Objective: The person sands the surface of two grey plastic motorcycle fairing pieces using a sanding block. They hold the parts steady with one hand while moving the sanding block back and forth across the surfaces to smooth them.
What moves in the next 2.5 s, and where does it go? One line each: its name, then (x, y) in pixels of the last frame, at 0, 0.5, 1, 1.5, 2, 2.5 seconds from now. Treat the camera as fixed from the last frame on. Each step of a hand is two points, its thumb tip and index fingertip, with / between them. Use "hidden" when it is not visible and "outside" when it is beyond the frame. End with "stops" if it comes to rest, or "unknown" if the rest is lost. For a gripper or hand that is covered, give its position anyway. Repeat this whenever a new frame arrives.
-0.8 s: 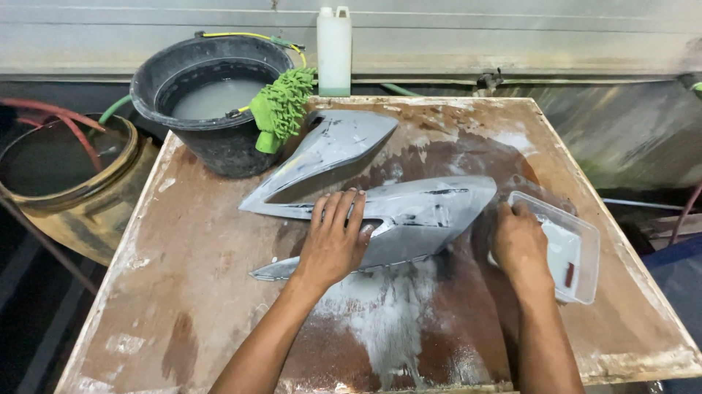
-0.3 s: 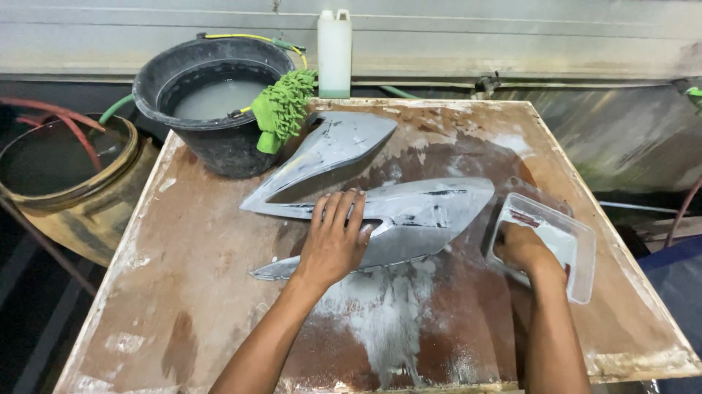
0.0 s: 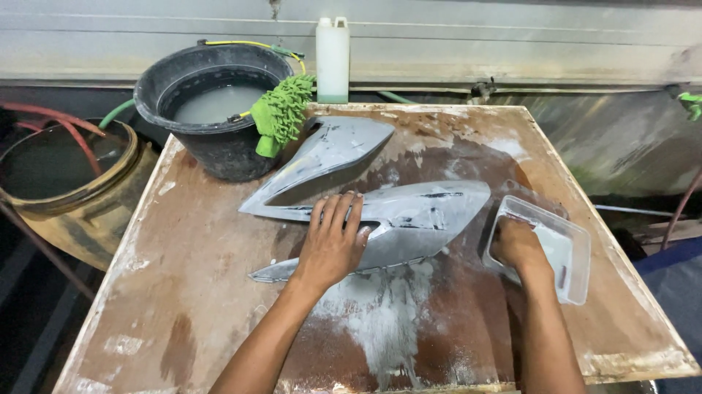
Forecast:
small sanding block: hidden hidden (471, 194) (426, 204) (438, 205) (431, 200)
left hand: (367, 229)/(362, 196) (368, 228)/(362, 197) (370, 231)/(363, 196) (375, 247)/(362, 197) stops
right hand: (494, 249)/(495, 238) (488, 243)/(491, 232) (480, 217)/(476, 205) (419, 230)/(413, 208) (428, 231)/(428, 202) (421, 232)/(421, 200)

